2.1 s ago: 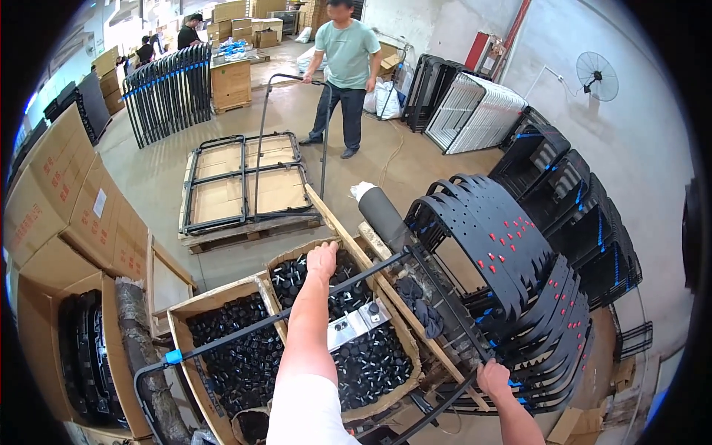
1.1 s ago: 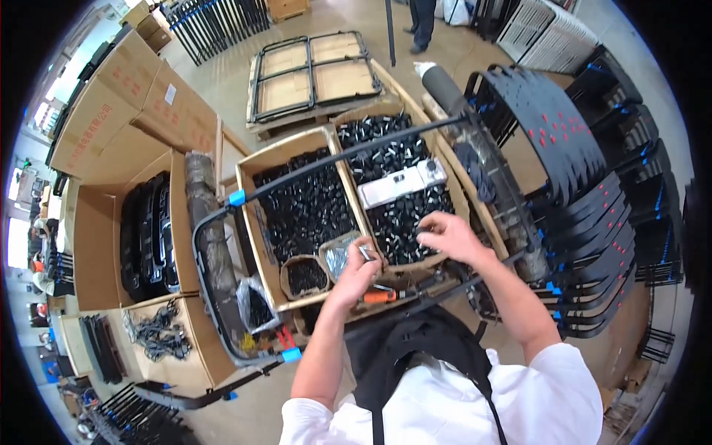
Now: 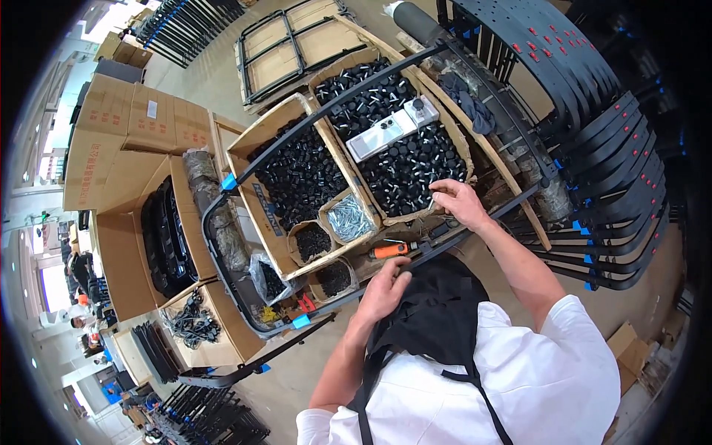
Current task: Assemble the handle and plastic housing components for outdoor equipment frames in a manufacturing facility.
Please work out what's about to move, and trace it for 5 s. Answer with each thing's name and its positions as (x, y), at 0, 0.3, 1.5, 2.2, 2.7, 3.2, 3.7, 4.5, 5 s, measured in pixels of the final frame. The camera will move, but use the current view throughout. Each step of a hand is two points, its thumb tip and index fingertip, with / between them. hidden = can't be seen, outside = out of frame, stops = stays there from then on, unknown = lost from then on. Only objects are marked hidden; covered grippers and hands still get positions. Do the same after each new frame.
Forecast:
black threaded foot knob: (434, 191) (415, 176) (315, 112) (310, 113) (314, 109) (317, 105) (317, 108) (321, 105) (321, 103)
left hand: (408, 275)/(408, 266) (410, 279)/(413, 268) (421, 276)/(423, 264) (425, 278)/(425, 266) (428, 277)/(434, 260) (427, 263)/(430, 250) (425, 259)/(426, 253) stops
right hand: (436, 196)/(431, 189) (419, 184)/(412, 170) (307, 108)/(316, 100) (307, 114)/(312, 103) (324, 114)/(317, 96) (314, 109)/(324, 94) (322, 111)/(327, 94) (335, 98)/(332, 93) (328, 106)/(335, 96)

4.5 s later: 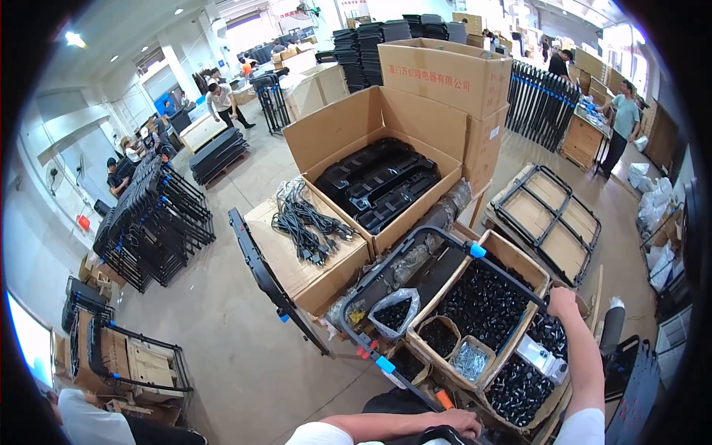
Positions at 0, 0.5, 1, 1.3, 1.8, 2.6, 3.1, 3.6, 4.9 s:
black power cord with exposed wire ends: hidden hidden hidden hidden hidden hidden hidden (306, 240) (272, 166)
left hand: (472, 436)/(475, 433) (471, 432)/(475, 432) (469, 436)/(483, 427) (469, 432)/(479, 426) (474, 436)/(475, 434) (473, 433)/(476, 431) (433, 390)/(442, 372) (310, 245)/(307, 242) (258, 151)/(259, 162)
right hand: (556, 307)/(558, 302) (550, 305)/(557, 306) (554, 311)/(559, 303) (557, 309)/(559, 301) (555, 310)/(556, 306) (542, 302)/(549, 296) (507, 347)/(512, 339) (471, 426)/(482, 431) (468, 419)/(481, 424)

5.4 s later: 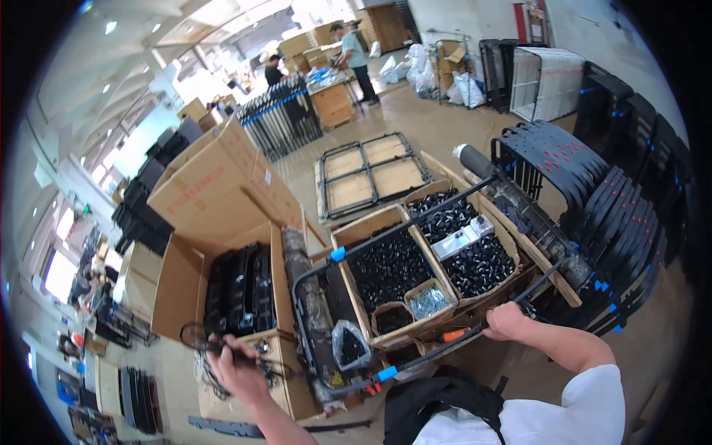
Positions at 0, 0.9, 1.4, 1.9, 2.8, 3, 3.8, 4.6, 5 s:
black power cord with exposed wire ends: (228, 350) (279, 355) (408, 354) (402, 366) (402, 364) (399, 367) (431, 364) (433, 370) (437, 410)
left hand: (214, 349)/(209, 335) (297, 375)/(287, 352) (412, 368)/(410, 363) (395, 360)/(406, 354) (392, 357)/(406, 355) (393, 362)/(405, 359) (411, 397)/(418, 393) (417, 368)/(424, 361) (419, 404)/(427, 398)
right hand: (484, 328)/(497, 321) (504, 322)/(501, 317) (508, 324)/(505, 317) (503, 317)/(502, 315) (492, 320)/(492, 313) (488, 322)/(493, 315) (472, 283)/(459, 285) (441, 379)/(427, 391) (444, 418)/(437, 422)

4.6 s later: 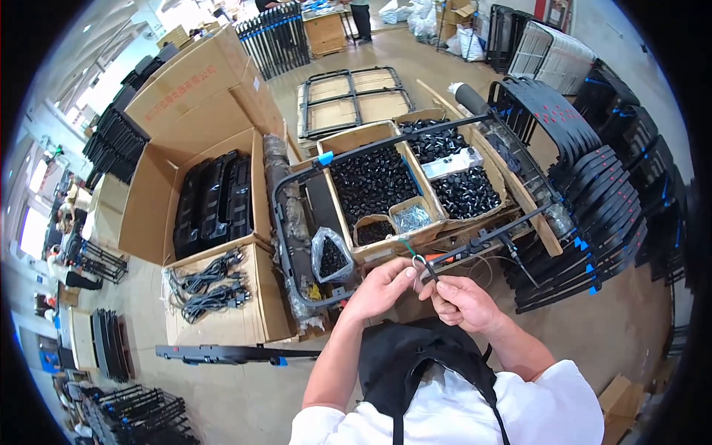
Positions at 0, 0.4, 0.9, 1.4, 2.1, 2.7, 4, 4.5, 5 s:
black power cord with exposed wire ends: (432, 275) (430, 325) (405, 340) (366, 336) (361, 338) (369, 341) (363, 340) (363, 317) (366, 313)
left hand: (414, 271)/(419, 266) (410, 317)/(418, 312) (364, 336)/(367, 323) (341, 331)/(340, 321) (337, 329)/(333, 321) (339, 328)/(336, 318) (338, 326)/(347, 331) (340, 303)/(351, 306) (345, 303)/(354, 304)
right hand: (441, 283)/(425, 297) (440, 334)/(431, 340) (413, 347)/(408, 354) (378, 342)/(376, 350) (373, 344)/(374, 352) (380, 346)/(379, 350) (370, 344)/(380, 345) (370, 322)/(376, 326) (372, 320)/(374, 323)

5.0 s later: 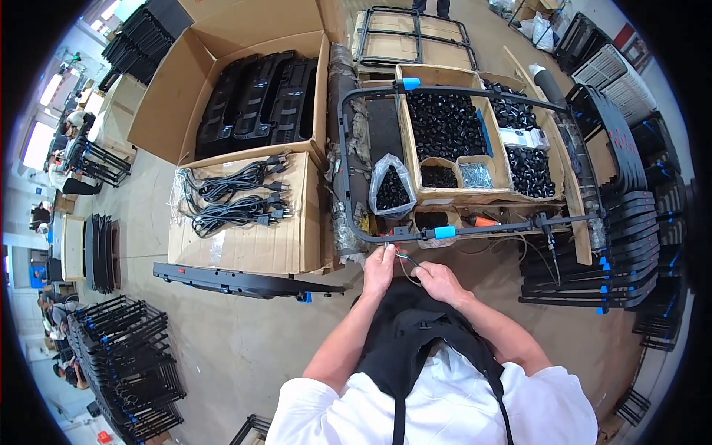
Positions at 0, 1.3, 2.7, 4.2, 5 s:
black power cord with exposed wire ends: (412, 261) (403, 273) (396, 271) (386, 251) (388, 249)
left hand: (392, 246)/(399, 249) (388, 250)/(389, 255) (388, 260)/(392, 264) (387, 269)/(396, 269) (384, 269)/(388, 264)
right hand: (419, 271)/(417, 274) (407, 282)/(400, 291) (400, 278)/(390, 286) (384, 208)/(383, 211) (409, 168)/(405, 174)

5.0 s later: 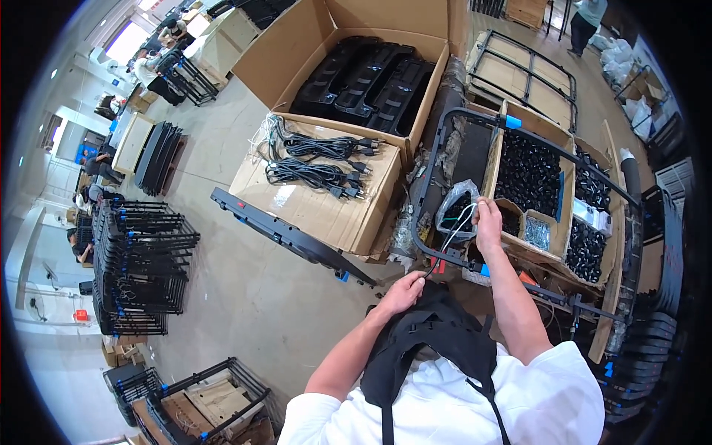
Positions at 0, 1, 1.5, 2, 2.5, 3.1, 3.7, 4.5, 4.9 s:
black power cord with exposed wire ends: (434, 265) (438, 254) (436, 260) (435, 260) (439, 257) (442, 252) (454, 244) (439, 240) (436, 238)
left hand: (423, 281)/(427, 278) (432, 266)/(434, 265) (424, 276)/(426, 272) (427, 275)/(424, 272) (428, 283)/(424, 286) (430, 275)/(436, 272) (434, 273)/(440, 268) (439, 269)/(443, 273) (436, 265)/(441, 269)
right hand: (482, 200)/(475, 203) (465, 208)/(462, 211) (476, 210)/(472, 204) (496, 215)/(488, 207) (459, 222)/(459, 201) (450, 243)/(454, 230) (480, 211)/(478, 200) (439, 206)/(438, 217) (430, 212)/(434, 225)

